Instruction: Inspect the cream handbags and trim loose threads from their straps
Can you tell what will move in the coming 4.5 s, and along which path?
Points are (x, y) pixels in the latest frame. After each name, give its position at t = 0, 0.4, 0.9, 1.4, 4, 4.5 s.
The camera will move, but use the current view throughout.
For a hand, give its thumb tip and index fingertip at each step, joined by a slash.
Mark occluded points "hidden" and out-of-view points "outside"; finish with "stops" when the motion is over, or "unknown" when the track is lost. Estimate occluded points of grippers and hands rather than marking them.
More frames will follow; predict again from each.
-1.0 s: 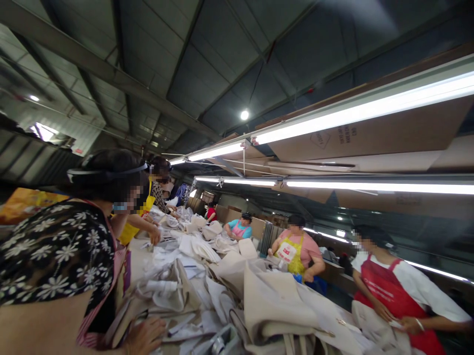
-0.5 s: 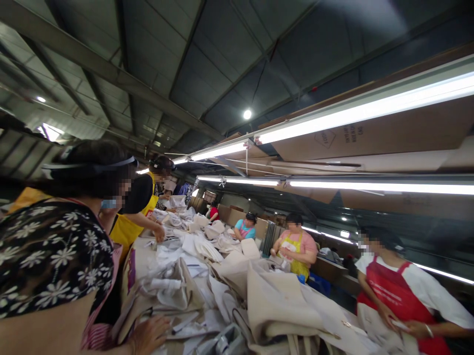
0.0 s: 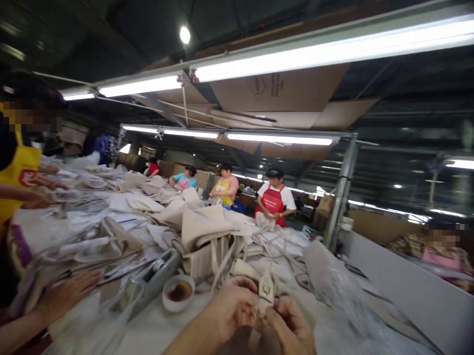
cream handbag with buckle strap: (256, 311) (270, 320) (272, 317) (267, 313) (262, 305) (263, 311)
left hand: (264, 306)/(256, 297) (265, 307)/(269, 305) (265, 286)/(270, 295) (279, 293)/(275, 302) (267, 295)/(270, 306) (267, 302)/(269, 308)
right hand: (266, 305)/(278, 322) (266, 307)/(273, 318) (262, 311)/(272, 328) (266, 330)/(279, 340) outside outside

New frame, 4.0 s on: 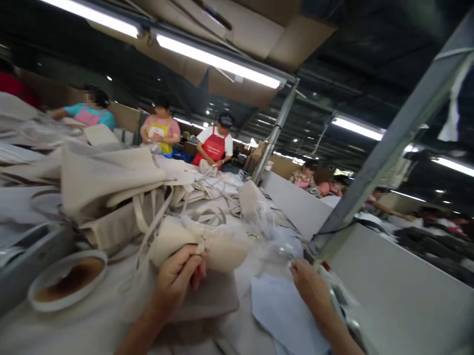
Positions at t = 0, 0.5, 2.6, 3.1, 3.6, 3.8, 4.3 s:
cream handbag with buckle strap: (196, 268) (197, 275) (203, 281) (205, 294) (204, 285) (207, 289) (205, 290)
white tissue paper sheet: (281, 308) (282, 309) hidden (214, 298) (198, 292) (201, 289) (210, 294)
left hand: (203, 257)/(206, 263) (202, 265)/(204, 267) (216, 249)/(208, 251) (214, 251)/(199, 242) (211, 254)/(198, 245) (211, 265)/(204, 255) (208, 263)/(201, 263)
right hand: (290, 275)/(293, 278) (289, 321)/(283, 322) unknown

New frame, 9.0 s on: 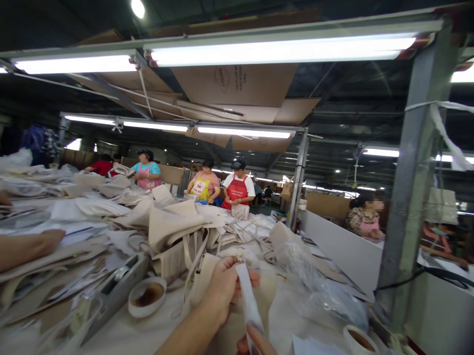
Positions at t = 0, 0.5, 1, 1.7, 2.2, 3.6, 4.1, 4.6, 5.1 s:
cream handbag with buckle strap: (233, 301) (233, 307) (229, 304) (222, 298) (224, 300) (235, 307) (234, 303) (229, 301) (218, 302)
white tissue paper sheet: (250, 306) (242, 308) (236, 307) (231, 302) (232, 305) (230, 306) (229, 300) (227, 297) (236, 272)
left hand: (249, 263)/(245, 267) (250, 277)/(243, 275) (245, 270)/(240, 271) (236, 264)/(228, 267) (237, 271)/(237, 281) (246, 274)/(239, 275) (243, 270)/(237, 271) (239, 268)/(236, 269) (236, 274)/(240, 280)

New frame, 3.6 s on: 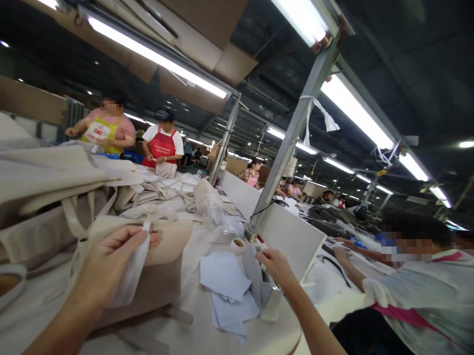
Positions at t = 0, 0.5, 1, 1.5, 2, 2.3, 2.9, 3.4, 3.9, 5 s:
cream handbag with buckle strap: (141, 266) (140, 263) (133, 263) (118, 268) (107, 267) (107, 269) (112, 268) (106, 271) (109, 272) (118, 273)
white tissue paper sheet: (133, 268) (134, 262) (132, 260) (146, 231) (143, 245) (141, 246) (142, 255) (139, 256) (134, 266) (116, 280)
small strip of clear tape: hidden hidden (291, 285) (232, 260) (149, 225) (147, 226) (145, 229) (141, 232) (143, 235) hidden
left hand: (157, 231)/(150, 233) (155, 228)/(147, 230) (150, 226)/(148, 228) (146, 233)/(152, 238) (144, 238)/(152, 238) (145, 238)/(151, 232) (143, 237)/(137, 251) (138, 241)/(130, 257) (134, 245)/(134, 252) (122, 242)/(120, 256)
right hand: (254, 254)/(261, 266) (266, 272)/(276, 283) (278, 300)/(287, 315) unknown

